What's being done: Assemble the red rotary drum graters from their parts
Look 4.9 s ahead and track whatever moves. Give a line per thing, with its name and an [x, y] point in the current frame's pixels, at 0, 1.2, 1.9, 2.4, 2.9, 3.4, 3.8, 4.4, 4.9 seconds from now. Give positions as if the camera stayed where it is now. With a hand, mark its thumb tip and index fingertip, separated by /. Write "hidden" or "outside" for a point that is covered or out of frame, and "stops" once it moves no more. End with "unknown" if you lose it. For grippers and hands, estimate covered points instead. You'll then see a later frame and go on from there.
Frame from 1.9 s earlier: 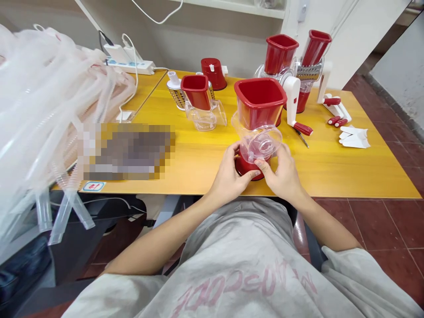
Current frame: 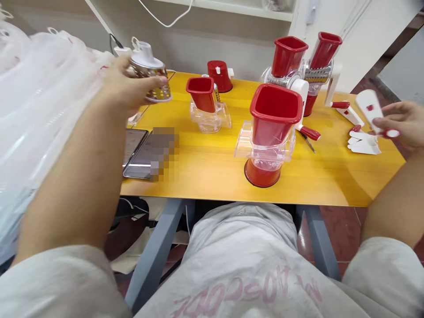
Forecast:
grater body with red hopper and base: [268, 140] [265, 137] [264, 136] [266, 138] [262, 136] [262, 135] [261, 136] [259, 139] [259, 140]
metal grating drum with white hub: hidden [255, 146] [260, 146] [262, 145] [268, 146] [268, 145] [265, 147] [261, 152] [263, 155]
white crank with red grip: hidden [306, 161] [305, 159] [309, 160] [307, 160] [319, 163] [315, 168] [320, 166] [312, 162]

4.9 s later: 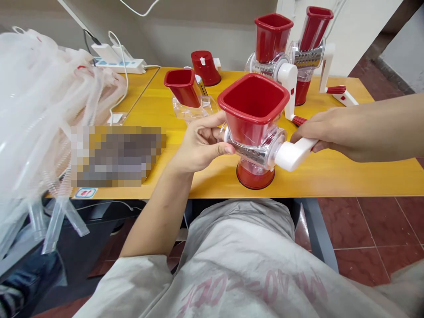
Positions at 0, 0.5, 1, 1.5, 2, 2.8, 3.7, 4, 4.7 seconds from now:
grater body with red hopper and base: [254, 134] [253, 136] [253, 137] [254, 136] [255, 137] [256, 137] [254, 137] [253, 137] [276, 137]
metal grating drum with white hub: [251, 150] [250, 151] [250, 153] [250, 152] [251, 152] [252, 154] [244, 150] [253, 149] [275, 146]
white crank with red grip: [302, 155] [296, 152] [296, 155] [297, 155] [296, 156] [297, 158] [288, 174] [295, 169] [315, 156]
left hand: [239, 158]/[242, 134] [240, 159]/[243, 131] [243, 163]/[240, 138] [237, 165]/[241, 125] stops

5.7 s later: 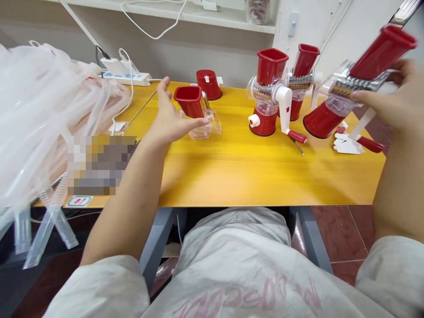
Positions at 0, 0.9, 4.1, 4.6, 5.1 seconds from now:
clear grater housing with red hopper: [195, 111] [237, 158] [235, 134] [231, 143] [238, 144]
red suction base with white knob: [209, 85] [209, 85] [240, 170] stops
left hand: [208, 123]/[170, 78] [233, 135]/[243, 145] [243, 171]/[247, 144] [244, 173]/[247, 146] [248, 185]/[245, 151]

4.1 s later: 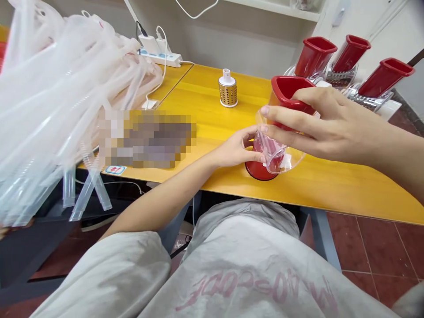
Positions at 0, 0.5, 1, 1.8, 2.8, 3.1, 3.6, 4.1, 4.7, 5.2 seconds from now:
clear grater housing with red hopper: [285, 124] [287, 132] [283, 135] [280, 134] [284, 132] [285, 131] [279, 132] [265, 116] [279, 112] [279, 124]
red suction base with white knob: [260, 163] [260, 162] [259, 161] [261, 162] [264, 162] [260, 161] [260, 161] [250, 151] [260, 151] [268, 165]
left hand: [271, 163]/[275, 137] [271, 166]/[274, 139] [271, 178]/[270, 144] [279, 177]/[270, 148] [275, 172]/[273, 132] [274, 174]/[271, 126] [274, 176]/[273, 133] [264, 168]/[246, 128] [255, 159]/[248, 128] [268, 156]/[268, 133]
right hand: [288, 143]/[261, 134] [285, 138]/[250, 81] [279, 135]/[248, 81] [274, 130]/[254, 80] unknown

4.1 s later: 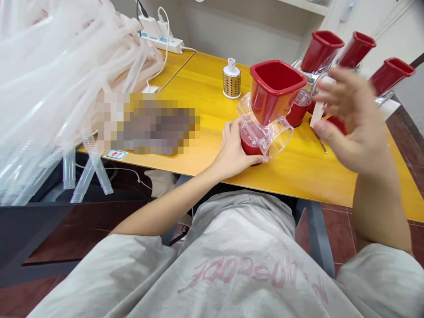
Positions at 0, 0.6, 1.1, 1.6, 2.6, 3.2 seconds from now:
clear grater housing with red hopper: [270, 108] [283, 104] [283, 116] [293, 116] [287, 120] [268, 106]
red suction base with white knob: [252, 143] [261, 144] [267, 157] [274, 160] [271, 162] [263, 152]
white crank with red grip: hidden hidden [390, 123] [423, 109] outside [309, 141]
left hand: [265, 160]/[249, 120] [257, 151]/[251, 120] [271, 147]/[271, 125] [279, 135]/[279, 128] [272, 132]/[274, 127] [259, 124]/[256, 116]

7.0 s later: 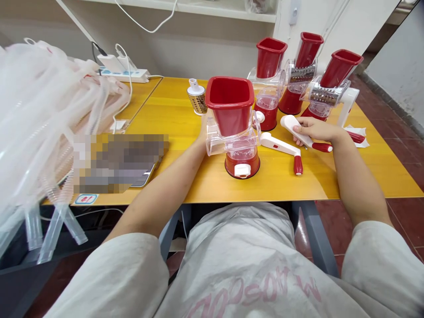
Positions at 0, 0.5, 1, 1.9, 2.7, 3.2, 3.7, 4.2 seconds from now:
clear grater housing with red hopper: [232, 119] [232, 119] [230, 117] [170, 104] stops
red suction base with white knob: [242, 163] [242, 163] [241, 162] [205, 149] stops
metal grating drum with white hub: [325, 96] [325, 96] [325, 96] [325, 96] [324, 95] [324, 94] [311, 93] [299, 90]
white crank with red grip: [346, 109] [346, 109] [346, 109] [346, 109] [343, 114] [345, 117] [347, 129] [334, 142]
white crank with red grip: [299, 133] [312, 140] [317, 153] [263, 152] [275, 160] stops
right hand: [286, 132]/[290, 130] [301, 139]/[306, 139] [310, 153]/[315, 154] [253, 159]/[259, 154] [347, 109]/[335, 112] [343, 116]/[341, 116] [346, 124]/[340, 123] [327, 143]/[333, 137]

